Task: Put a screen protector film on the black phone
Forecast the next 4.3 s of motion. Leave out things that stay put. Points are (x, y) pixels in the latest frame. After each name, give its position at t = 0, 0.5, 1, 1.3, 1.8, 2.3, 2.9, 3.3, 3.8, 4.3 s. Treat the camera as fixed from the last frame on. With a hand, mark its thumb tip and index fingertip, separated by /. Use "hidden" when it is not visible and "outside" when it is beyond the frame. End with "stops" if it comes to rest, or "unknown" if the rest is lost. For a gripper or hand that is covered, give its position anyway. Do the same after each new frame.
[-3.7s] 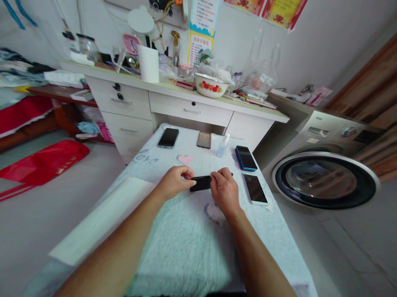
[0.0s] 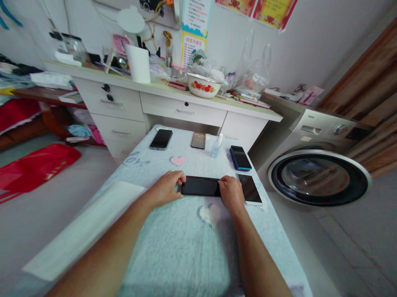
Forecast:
left hand: (178, 194)/(184, 185) (185, 197)/(186, 175) (185, 198)/(185, 178) (186, 198)/(185, 179) (185, 198)/(185, 180) (186, 198)/(184, 180) (186, 197)/(184, 181) stops
right hand: (222, 181)/(219, 183) (220, 179)/(218, 179) (219, 181)/(216, 182) (209, 185)/(206, 188) (215, 183)/(212, 185) (218, 182)/(217, 185) (208, 185)/(206, 176) (208, 185)/(207, 186) (210, 184)/(209, 186) (212, 185)/(208, 187)

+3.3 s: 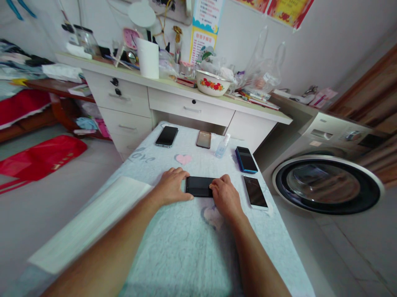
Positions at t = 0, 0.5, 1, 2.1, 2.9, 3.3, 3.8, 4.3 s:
right hand: (213, 185)/(212, 186) (215, 184)/(214, 187) (217, 186)/(213, 187) (203, 189)/(199, 191) (223, 193)/(218, 196) (230, 189)/(226, 192) (226, 176)/(223, 178) (217, 177)/(214, 180)

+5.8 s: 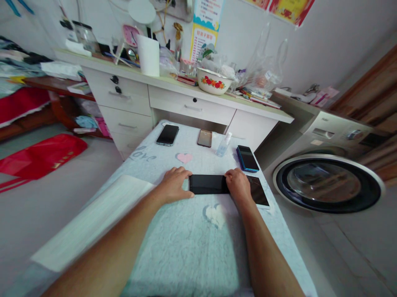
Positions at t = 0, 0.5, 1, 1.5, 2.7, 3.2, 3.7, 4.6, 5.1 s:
right hand: (228, 175)/(226, 176) (220, 184)/(216, 185) (220, 181)/(217, 182) (228, 178)/(226, 179) (225, 183)/(223, 184) (231, 182)/(229, 185) (221, 187)/(217, 189) (229, 185)/(227, 186) (227, 187)/(223, 189)

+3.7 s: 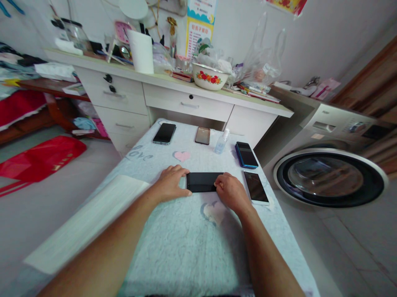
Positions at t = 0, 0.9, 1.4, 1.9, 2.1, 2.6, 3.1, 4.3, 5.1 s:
right hand: (219, 185)/(216, 186) (228, 182)/(225, 183) (225, 185)/(221, 186) (213, 187)/(209, 189) (216, 187)/(212, 189) (226, 185)/(223, 187) (224, 188)/(220, 190) (217, 190)/(213, 192) (221, 190)/(217, 191)

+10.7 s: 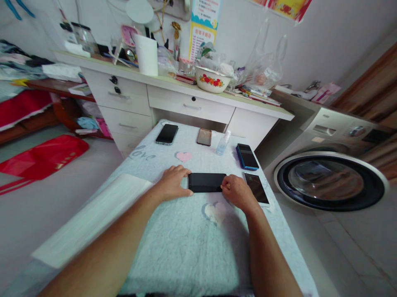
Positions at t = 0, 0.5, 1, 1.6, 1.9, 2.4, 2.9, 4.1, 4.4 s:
right hand: (226, 187)/(223, 189) (216, 189)/(213, 191) (202, 190)/(199, 193) (200, 191)/(196, 194) (205, 190)/(202, 192) (199, 192)/(195, 195) (221, 190)/(217, 193) (219, 188)/(216, 192) (209, 189)/(205, 192)

